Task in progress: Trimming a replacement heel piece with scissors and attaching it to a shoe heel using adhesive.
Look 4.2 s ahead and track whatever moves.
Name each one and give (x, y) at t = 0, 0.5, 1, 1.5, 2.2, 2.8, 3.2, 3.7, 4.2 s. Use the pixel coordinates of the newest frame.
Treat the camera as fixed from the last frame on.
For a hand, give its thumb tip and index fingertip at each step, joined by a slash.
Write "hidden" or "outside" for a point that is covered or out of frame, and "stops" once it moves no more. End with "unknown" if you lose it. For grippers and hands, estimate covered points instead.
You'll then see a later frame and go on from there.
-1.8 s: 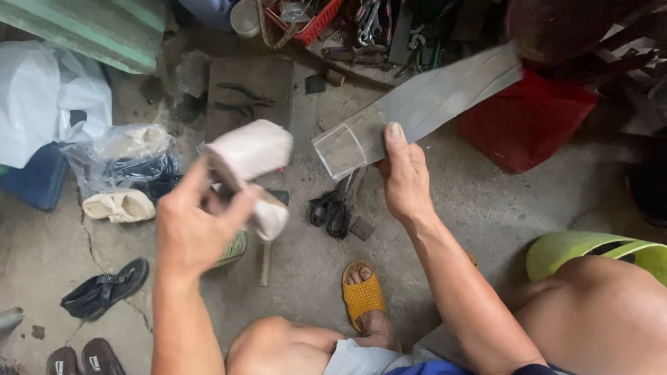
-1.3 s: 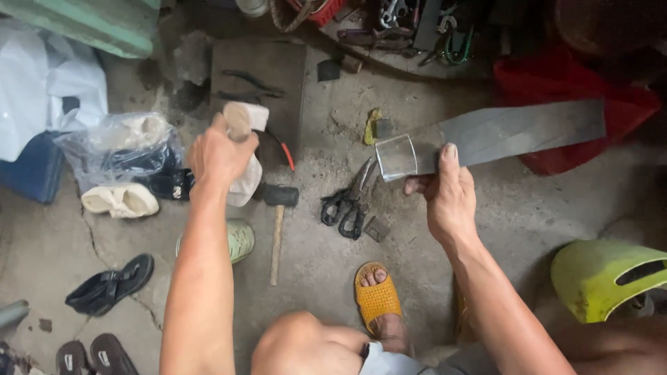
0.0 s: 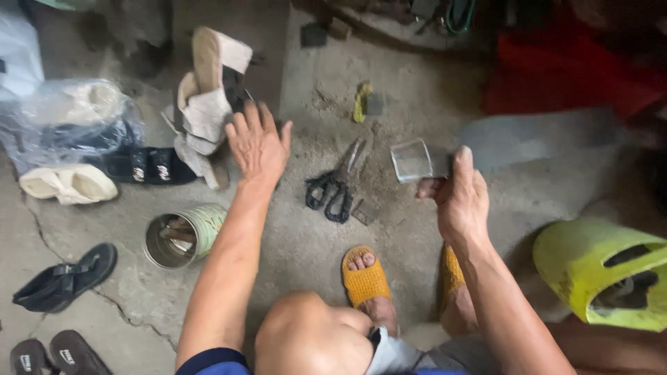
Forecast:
long grey rubber strip: (505, 144) (459, 168) (458, 189) (467, 178) (459, 145) (476, 146) (469, 142) (441, 188) (449, 192)
scissors with black wrapped handles: (339, 184) (339, 184) (339, 184) (339, 184) (341, 194) (303, 202) (311, 234) (317, 252) (338, 252)
small square rubber scrap: (364, 213) (364, 213) (354, 196) (264, 98) stops
left hand: (291, 123)/(262, 107) (368, 225)/(353, 201) (356, 206)/(351, 198) (304, 163)/(301, 163) (355, 214)/(338, 205) (321, 223)/(310, 201) (314, 281)/(282, 216) (321, 290)/(281, 229) (344, 289)/(301, 223)
right hand: (468, 154)/(440, 174) (443, 163)/(425, 175) (435, 197)/(429, 208) (436, 187)/(437, 194) (410, 178)/(422, 171) (416, 162)/(415, 167) (389, 162)/(382, 172) (361, 213)/(365, 240) (371, 208)/(390, 242)

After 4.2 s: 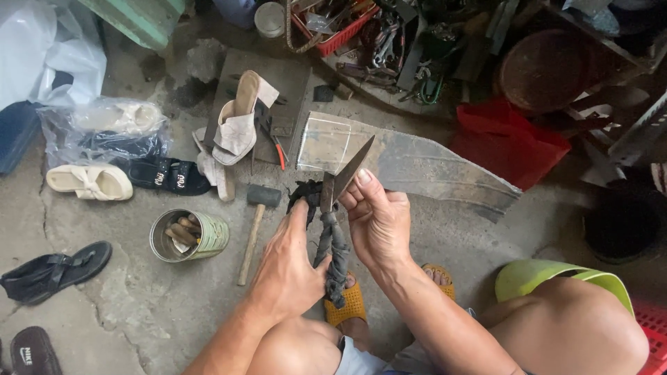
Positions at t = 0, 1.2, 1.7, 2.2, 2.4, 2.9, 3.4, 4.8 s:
long grey rubber strip: (406, 164) (401, 184) (403, 185) (413, 192) (412, 186) (413, 197) (410, 196) (415, 190)
left hand: (330, 258)/(303, 200) (332, 249)/(324, 208) (335, 253)/(324, 209) (337, 253)/(329, 215) (337, 250)/(327, 212) (336, 253)/(326, 213) (347, 243)/(330, 204) (346, 241)/(339, 211)
right hand: (358, 174)/(368, 197) (353, 185)/(354, 201) (357, 184)/(356, 198) (359, 187)/(362, 188) (354, 187)/(359, 185) (352, 197)/(365, 195) (345, 198)/(355, 189) (357, 192)/(364, 181)

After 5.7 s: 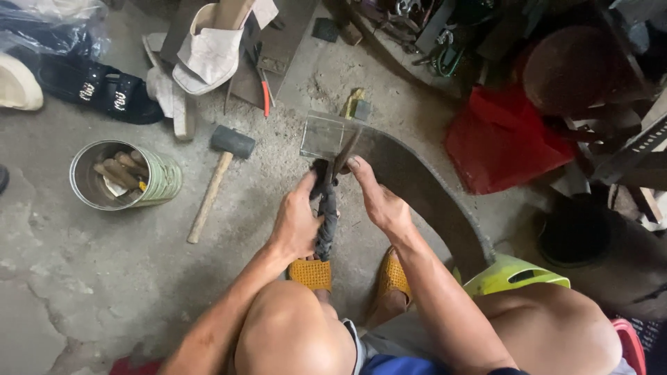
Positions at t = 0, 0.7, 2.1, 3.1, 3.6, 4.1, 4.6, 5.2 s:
long grey rubber strip: (417, 182) (407, 172) (403, 153) (411, 178) (402, 152) (402, 171) (394, 173) (386, 174)
scissors with black wrapped handles: (330, 187) (335, 178) (338, 178) (348, 200) (342, 187) (342, 201) (338, 200) (337, 195)
left hand: (337, 210)/(333, 190) (340, 206)/(332, 191) (322, 219)/(320, 177) (343, 222)/(342, 176) (328, 219)/(329, 186) (332, 213)/(333, 190) (327, 217)/(327, 191) (327, 224)/(329, 194)
right hand: (343, 170)/(349, 158) (351, 172)/(360, 173) (372, 172)/(415, 146) (390, 198)/(422, 178) (381, 172)/(414, 152) (377, 190)/(408, 171) (370, 196)/(401, 171) (364, 196)/(399, 172)

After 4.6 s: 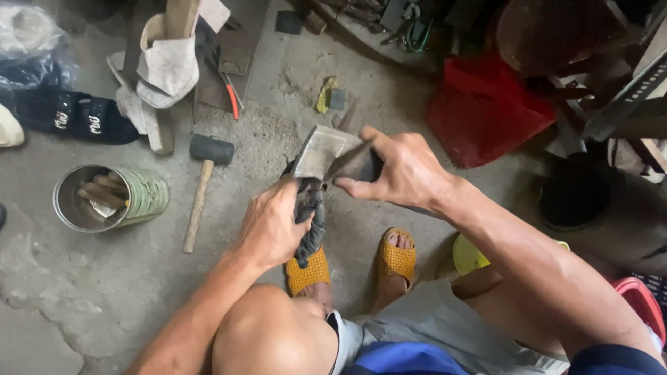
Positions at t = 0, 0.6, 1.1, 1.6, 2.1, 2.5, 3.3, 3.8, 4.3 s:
long grey rubber strip: (361, 162) (353, 164) (352, 157) (351, 158) (397, 208) (416, 211) (425, 206) (363, 172) (362, 175)
left hand: (306, 215)/(303, 188) (306, 222)/(305, 192) (305, 216)/(301, 187) (308, 208)/(303, 186) (312, 213)/(304, 195) (311, 216)/(305, 196) (313, 216)/(307, 196) (322, 219)/(308, 209) (319, 220)/(310, 207)
right hand: (339, 189)/(368, 160) (334, 189)/(365, 161) (338, 187)/(363, 154) (338, 180)/(369, 154) (342, 180)/(352, 181) (336, 179)/(348, 181) (338, 175)/(350, 180) (344, 192)/(349, 198) (340, 193)/(347, 196)

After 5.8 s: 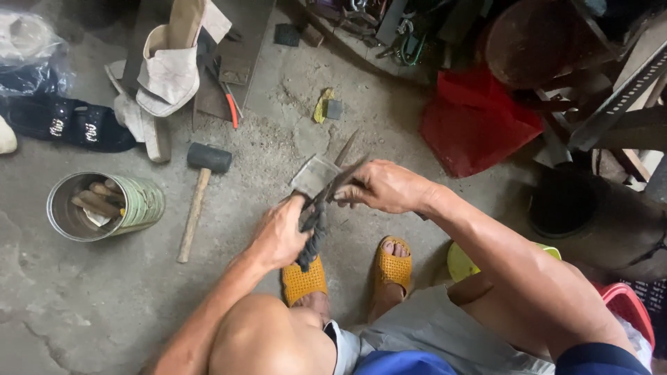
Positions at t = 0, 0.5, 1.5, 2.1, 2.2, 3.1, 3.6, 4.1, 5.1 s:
long grey rubber strip: (356, 185) (378, 236) (361, 183) (447, 105) (436, 84) (420, 20) stops
scissors with black wrapped handles: (321, 202) (318, 230) (287, 206) (262, 174) (262, 174) (269, 158) (275, 169) (305, 152) (325, 188)
chalk-outlined rubber heel piece: hidden (312, 206) hidden (327, 78) (327, 78) (328, 77) (339, 86) (355, 81) (293, 69)
left hand: (309, 237)/(306, 211) (310, 248)/(312, 242) (283, 228)/(276, 219) (262, 199)/(253, 185) (246, 200)/(238, 187) (277, 186)/(263, 168) (280, 190)/(265, 171) (309, 168)/(290, 157) (318, 195)/(318, 194)
right hand: (331, 195)/(342, 202) (333, 229)/(342, 236) (353, 188)/(360, 182) (459, 58)/(471, 55) (454, 50)/(466, 49) (330, 101)/(331, 84) (365, 90)/(338, 88) (362, 90)/(357, 89) (276, 101)/(274, 100)

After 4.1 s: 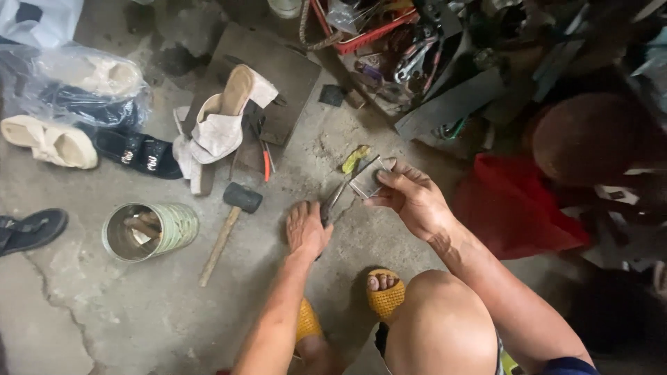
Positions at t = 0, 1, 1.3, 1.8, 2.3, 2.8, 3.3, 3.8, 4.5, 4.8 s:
scissors with black wrapped handles: (328, 208) (341, 247) (350, 226) (292, 254) (284, 268) (310, 256) (319, 240) (319, 233) (320, 224) (302, 216)
chalk-outlined rubber heel piece: (371, 178) (258, 257) (296, 224) (384, 183) (382, 197) (351, 204) (335, 215) (321, 225) (323, 213) (331, 207)
left hand: (331, 222)/(316, 206) (335, 249)/(335, 249) (359, 233)/(350, 216) (311, 245)/(290, 215) (309, 254)/(292, 228) (337, 273)/(321, 254) (333, 279)/(297, 216) (331, 269)/(299, 216) (333, 264)/(312, 219) (322, 247)/(310, 224)
right hand: (383, 176)/(378, 174) (260, 246)/(263, 237) (287, 200)/(288, 185) (361, 159)/(359, 145) (358, 170)/(354, 153) (339, 178)/(335, 151) (330, 178)/(329, 165) (316, 187)/(320, 176) (316, 189)/(319, 174) (330, 188)/(332, 168)

